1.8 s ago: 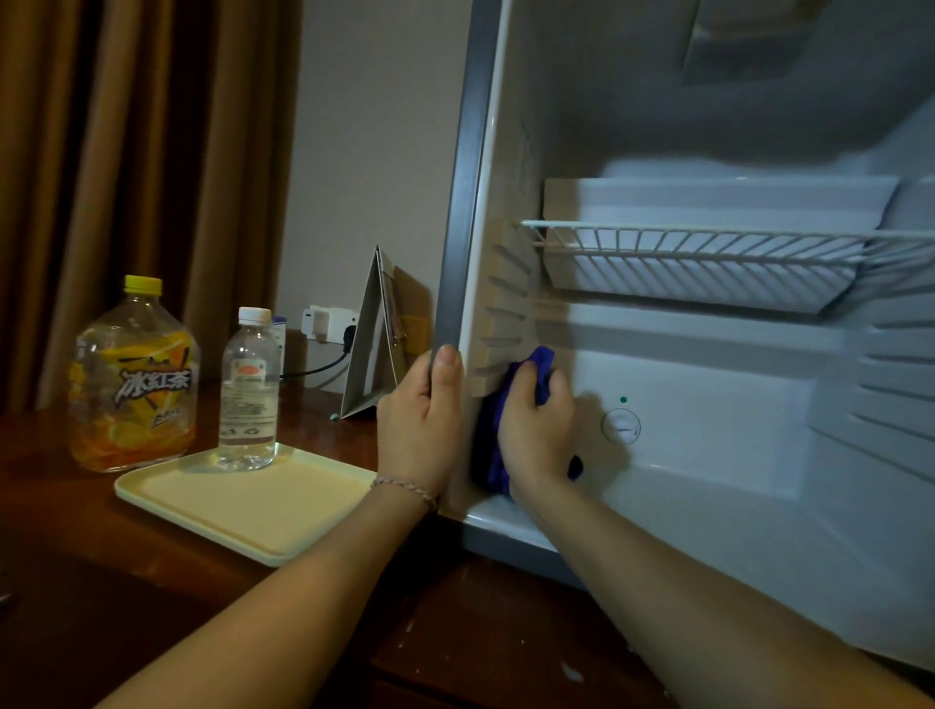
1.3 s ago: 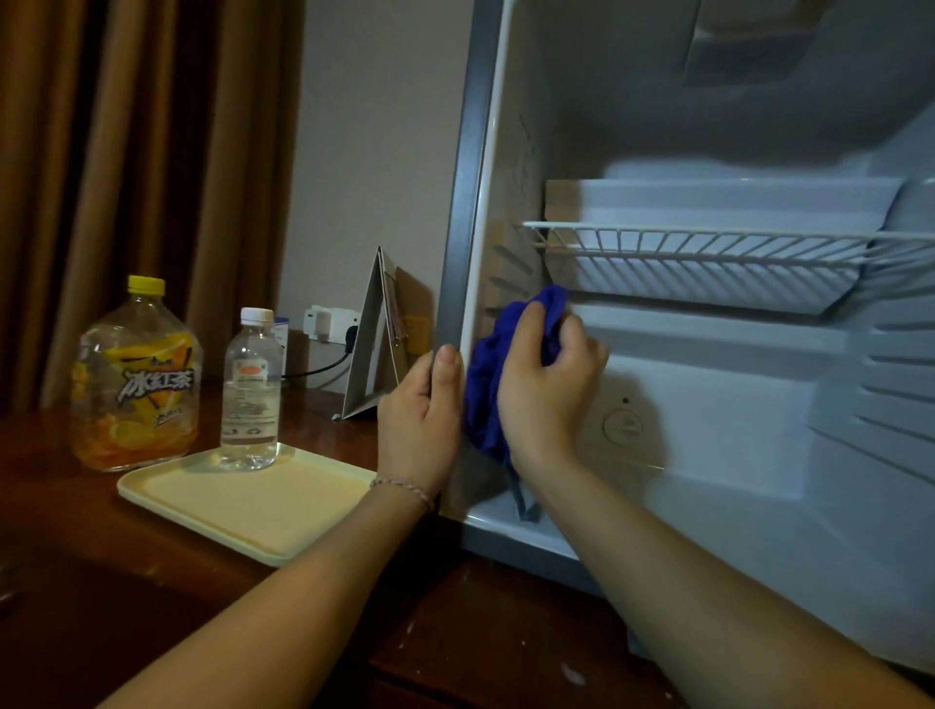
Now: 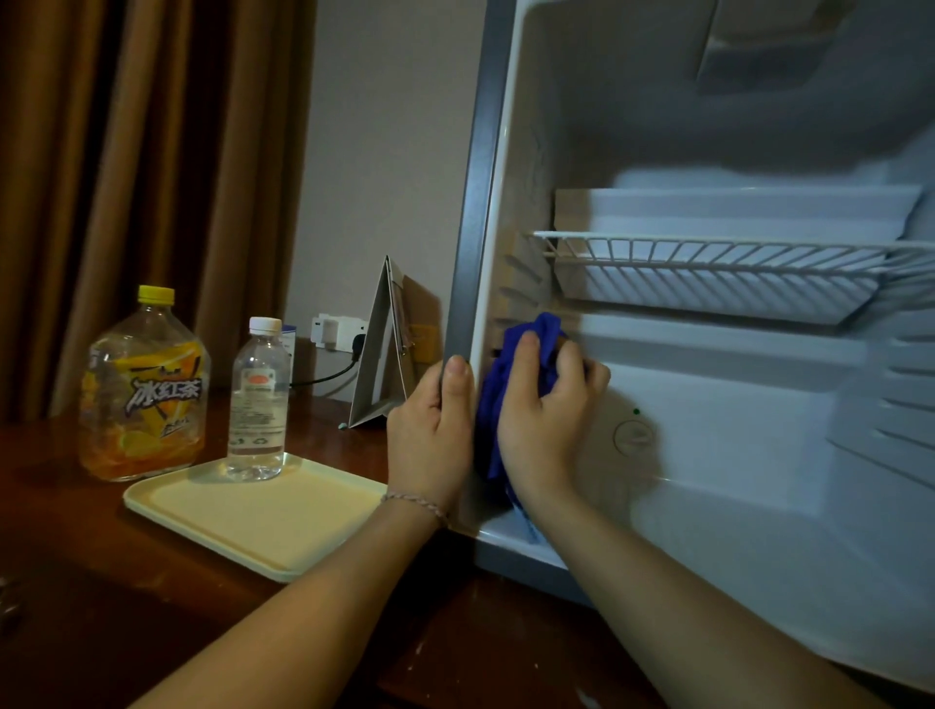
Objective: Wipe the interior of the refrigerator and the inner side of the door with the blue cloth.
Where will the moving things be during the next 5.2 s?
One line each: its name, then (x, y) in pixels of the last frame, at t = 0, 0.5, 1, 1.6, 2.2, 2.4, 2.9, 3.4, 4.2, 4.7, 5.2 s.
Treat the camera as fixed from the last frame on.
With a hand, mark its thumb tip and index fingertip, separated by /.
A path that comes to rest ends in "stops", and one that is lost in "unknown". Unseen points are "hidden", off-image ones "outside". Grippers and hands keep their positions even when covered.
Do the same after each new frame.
blue cloth: (508, 387) (538, 365) (534, 389) (508, 328) (535, 353) (523, 369) (514, 327) (536, 355) (516, 333) (525, 388) (501, 349)
right hand: (529, 344)/(526, 370) (545, 323)/(539, 340) (552, 334)/(545, 356) (533, 269)/(527, 298) (556, 293)/(545, 316) (543, 314)/(533, 339) (536, 264)/(529, 289) (555, 303)/(545, 326) (535, 273)/(530, 291) (554, 323)/(540, 348) (520, 284)/(524, 302)

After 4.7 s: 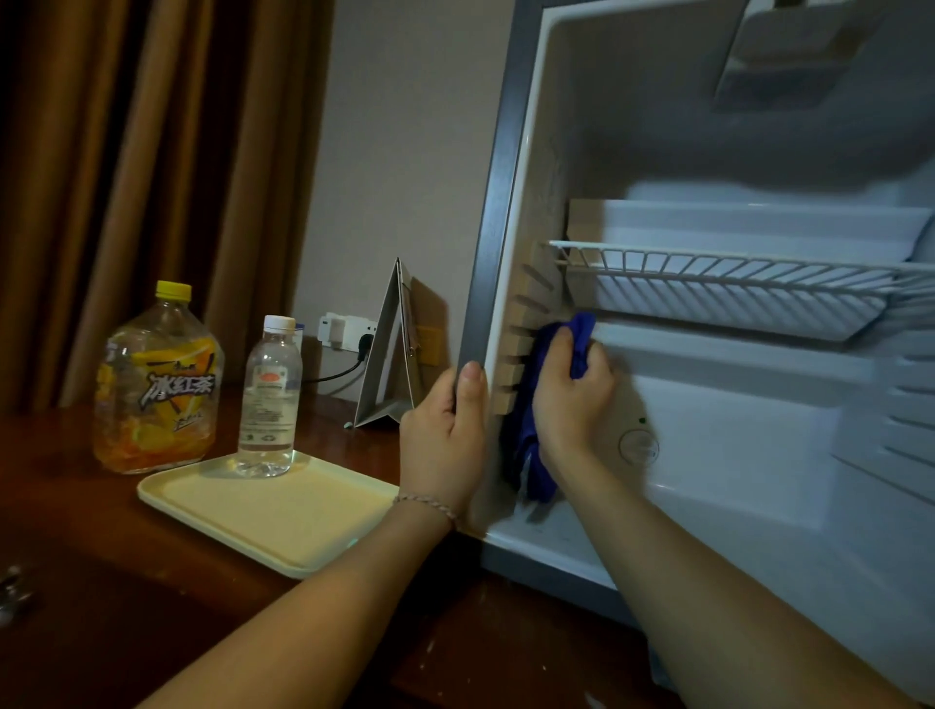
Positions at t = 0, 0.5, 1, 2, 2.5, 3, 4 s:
blue cloth: (535, 395) (514, 356) (536, 355) (530, 391) (524, 371) (542, 224) (557, 201)
left hand: (472, 368)/(486, 413) (469, 367)/(486, 407) (472, 367)/(487, 409) (471, 367)/(485, 411) (473, 279)/(495, 331) (502, 57)/(515, 159) (502, 37)/(536, 100)
right hand: (565, 331)/(551, 355) (535, 293)/(538, 311) (560, 286)/(548, 307) (563, 328)/(550, 346) (558, 316)/(544, 335) (578, 172)/(563, 204) (584, 126)/(569, 173)

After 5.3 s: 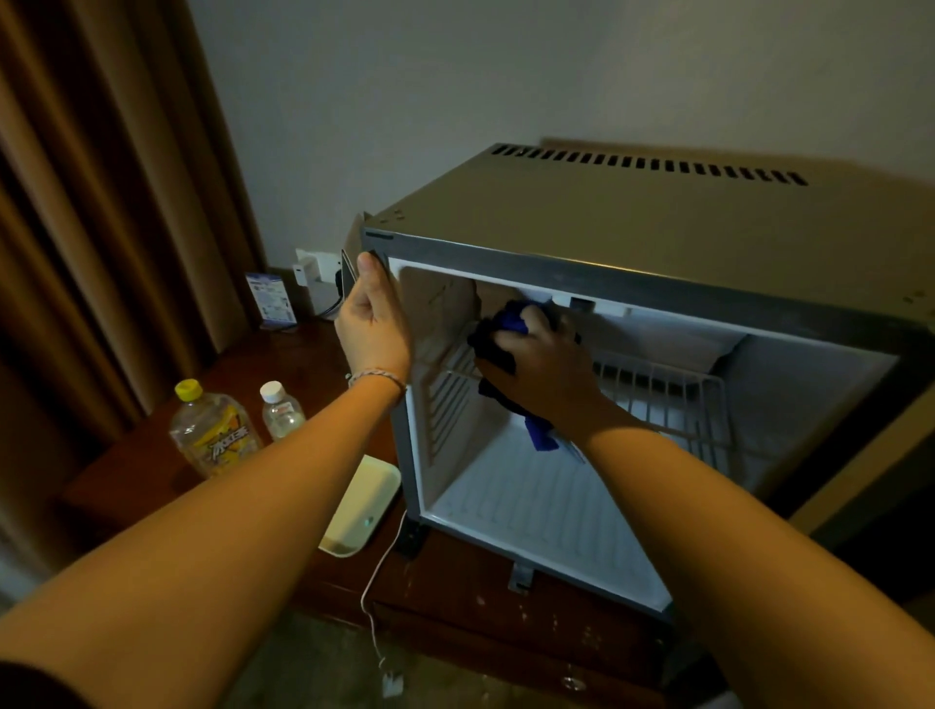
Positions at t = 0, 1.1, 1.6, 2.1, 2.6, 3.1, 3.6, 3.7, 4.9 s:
blue cloth: (505, 348) (552, 350) (547, 351) (627, 369) (609, 357) (573, 354) (638, 373) (630, 372) (606, 415)
left hand: (362, 255)/(394, 319) (374, 294)/(405, 334) (373, 300)/(408, 347) (373, 300)/(413, 343) (377, 311)/(414, 330) (376, 312)/(413, 334) (379, 312)/(415, 344) (382, 321)/(416, 348) (396, 381)/(410, 404)
right hand: (481, 353)/(494, 356) (519, 345)/(541, 360) (527, 361)/(548, 369) (605, 371)/(620, 366) (587, 377)/(600, 364) (560, 379)/(575, 379) (619, 384)/(635, 386) (601, 398)/(630, 380) (554, 381)/(570, 378)

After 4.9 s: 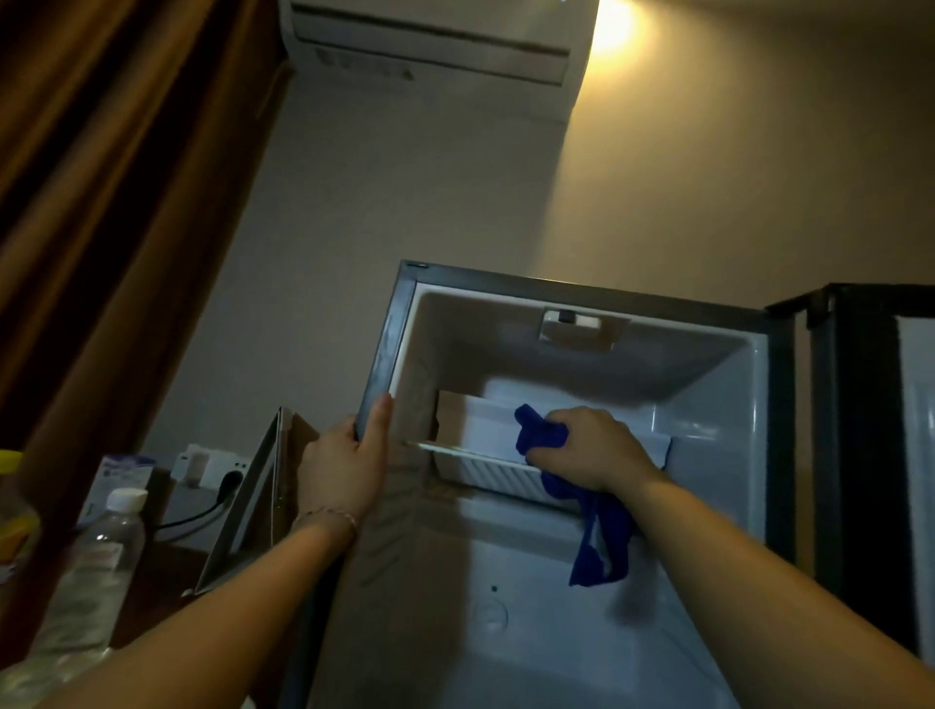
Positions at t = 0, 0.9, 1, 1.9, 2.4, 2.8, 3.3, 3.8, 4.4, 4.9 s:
blue cloth: (584, 490) (568, 477) (544, 458) (486, 414) (578, 436) (550, 433) (482, 423) (569, 439) (599, 444) (589, 443)
right hand: (529, 453)/(543, 453) (530, 449)/(536, 404) (514, 428)/(524, 382) (453, 416)/(461, 374) (551, 433)/(567, 388) (508, 429)/(519, 388) (449, 418)/(460, 381) (542, 433)/(553, 396) (569, 435)/(590, 398) (554, 461)/(565, 396)

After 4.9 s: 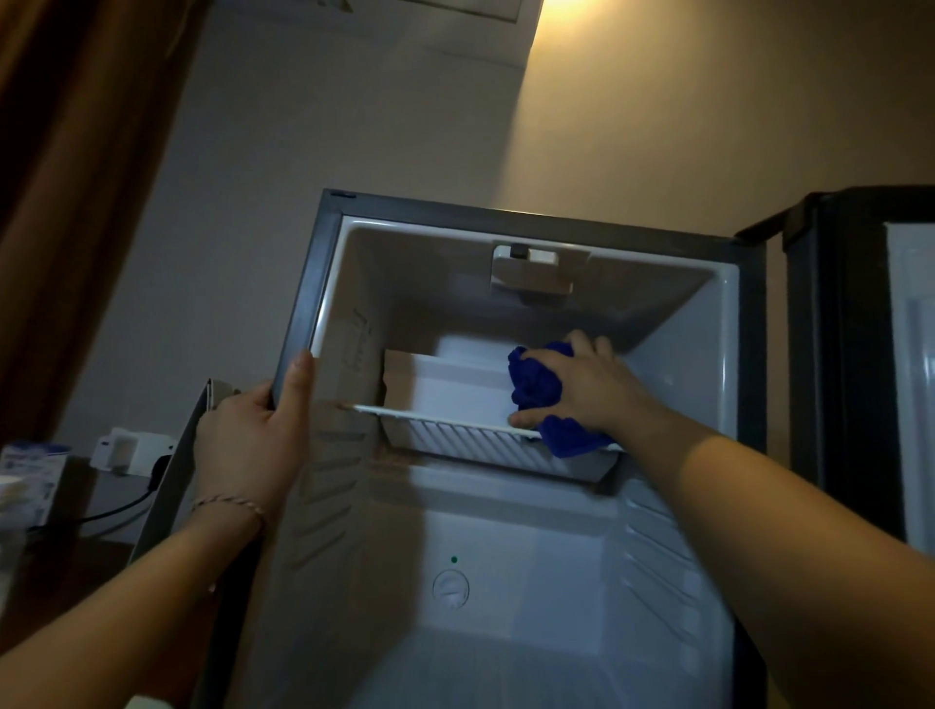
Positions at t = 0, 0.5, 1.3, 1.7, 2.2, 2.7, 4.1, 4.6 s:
blue cloth: (549, 398) (568, 395) (511, 388) (565, 404) (455, 390) stops
right hand: (512, 418)/(523, 350) (529, 397)/(561, 354) (483, 398)/(501, 342) (524, 377)/(562, 364) (408, 369)/(430, 355) (405, 369)/(421, 357) (398, 366)/(423, 349) (411, 363)/(437, 356)

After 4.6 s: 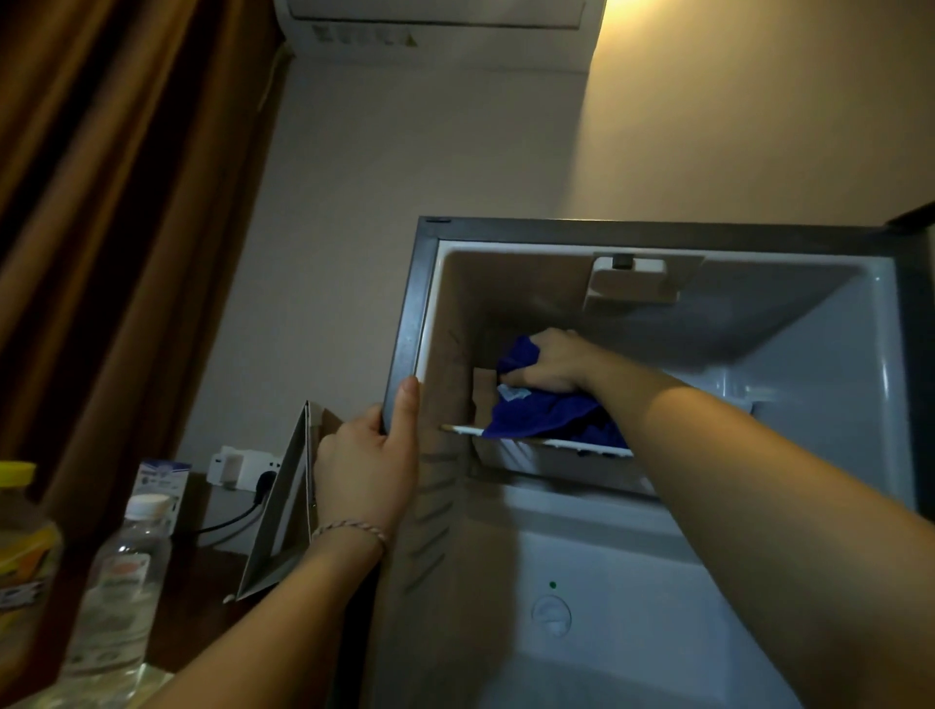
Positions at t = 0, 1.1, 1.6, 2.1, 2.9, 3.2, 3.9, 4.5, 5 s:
blue cloth: (544, 402) (677, 414) (657, 450) (664, 456) (704, 456) (737, 447) (851, 417) (774, 382) (778, 392)
left hand: (409, 384)/(406, 449) (405, 380)/(404, 450) (409, 384)/(407, 438) (639, 435)/(621, 423) (741, 486)/(695, 360) (767, 461)/(711, 389) (909, 379)/(813, 329) (811, 328)/(727, 331) (859, 311)/(782, 325)
right hand: (501, 381)/(524, 373) (642, 385)/(676, 361) (652, 406)/(667, 417) (641, 402)/(662, 416) (668, 379)/(686, 383) (748, 405)/(782, 362) outside (867, 361)/(923, 235) (883, 330)/(913, 237)

